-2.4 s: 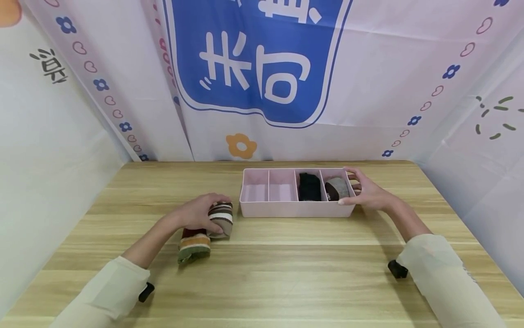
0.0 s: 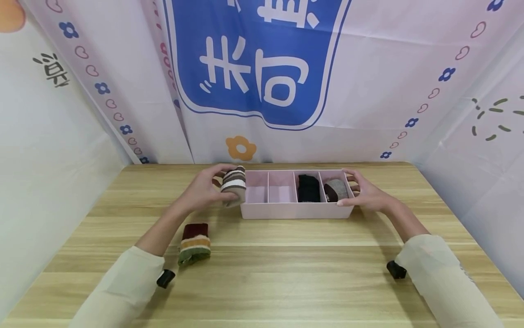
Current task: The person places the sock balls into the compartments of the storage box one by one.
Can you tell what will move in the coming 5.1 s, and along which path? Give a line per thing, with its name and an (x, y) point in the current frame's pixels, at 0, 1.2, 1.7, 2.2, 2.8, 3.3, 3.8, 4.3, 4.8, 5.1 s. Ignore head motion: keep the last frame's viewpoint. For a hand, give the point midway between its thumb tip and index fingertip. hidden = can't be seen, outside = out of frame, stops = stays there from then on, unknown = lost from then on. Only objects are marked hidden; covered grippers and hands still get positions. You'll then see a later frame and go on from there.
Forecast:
brown and white striped sock ball: (234, 185) (251, 183) (260, 182) (269, 181) (278, 182) (281, 185) (283, 187) stops
left hand: (230, 183) (248, 179) (255, 179) (265, 178) (272, 179) (277, 181) (280, 185) (281, 188) (278, 185) (268, 182)

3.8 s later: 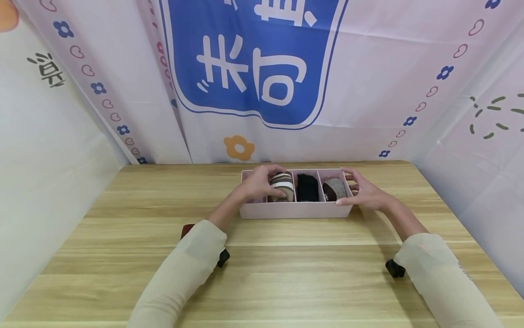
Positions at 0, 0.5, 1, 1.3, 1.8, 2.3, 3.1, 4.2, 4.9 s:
maroon, orange and green sock ball: (187, 231) (187, 231) (187, 231) (187, 231) (187, 231) (187, 231) (187, 231) (195, 236) (211, 207)
left hand: (278, 184) (279, 188) (277, 185) (267, 182) (243, 185) (224, 202) (198, 233) (197, 232) (210, 202)

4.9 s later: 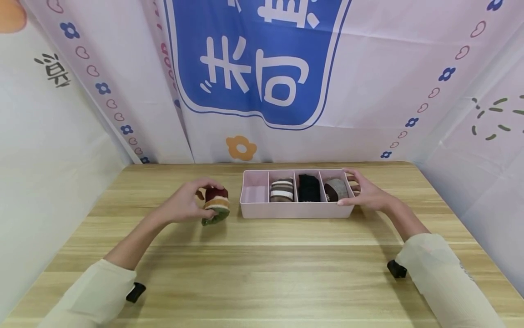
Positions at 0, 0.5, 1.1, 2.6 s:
maroon, orange and green sock ball: (216, 204) (230, 189) (246, 182) (258, 190)
left hand: (213, 202) (225, 185) (240, 178) (254, 188)

